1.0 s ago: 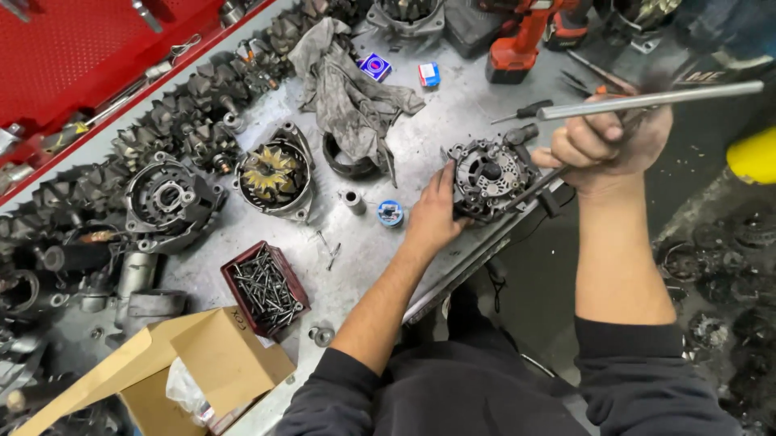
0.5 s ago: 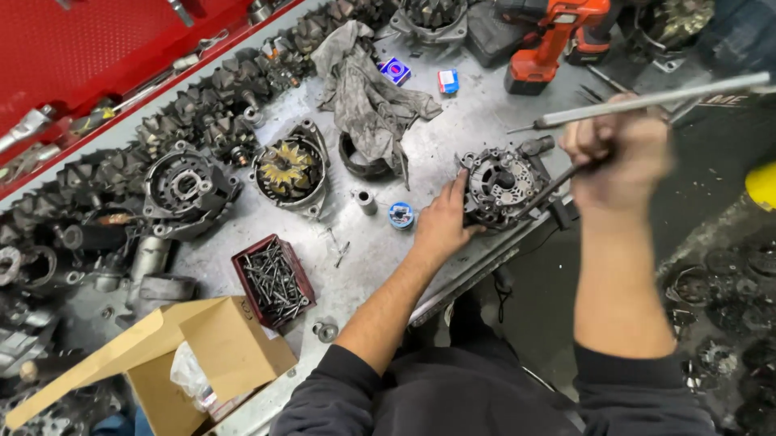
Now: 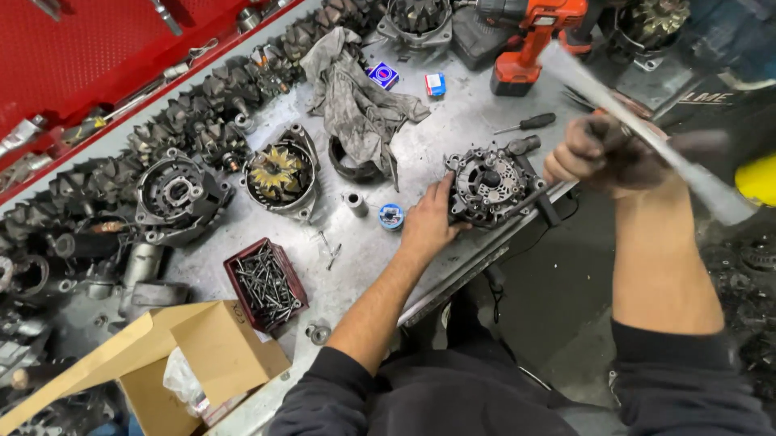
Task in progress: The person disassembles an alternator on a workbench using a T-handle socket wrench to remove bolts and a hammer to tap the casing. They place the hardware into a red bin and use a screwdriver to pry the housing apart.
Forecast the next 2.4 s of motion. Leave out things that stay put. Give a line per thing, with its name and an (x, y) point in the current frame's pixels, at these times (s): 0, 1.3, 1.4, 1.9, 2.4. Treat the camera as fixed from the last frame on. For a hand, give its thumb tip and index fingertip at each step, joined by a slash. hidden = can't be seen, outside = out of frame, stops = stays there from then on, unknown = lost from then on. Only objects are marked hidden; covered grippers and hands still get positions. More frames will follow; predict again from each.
T-handle socket wrench: (612, 148) (634, 134) (637, 140) (595, 130) (608, 123)
left hand: (470, 230)/(447, 172) (472, 234)/(448, 173) (469, 232)/(452, 161) stops
right hand: (705, 126)/(616, 159) (712, 86)/(638, 146) (741, 96)/(647, 151) (642, 97)/(602, 135) (585, 104)/(582, 120)

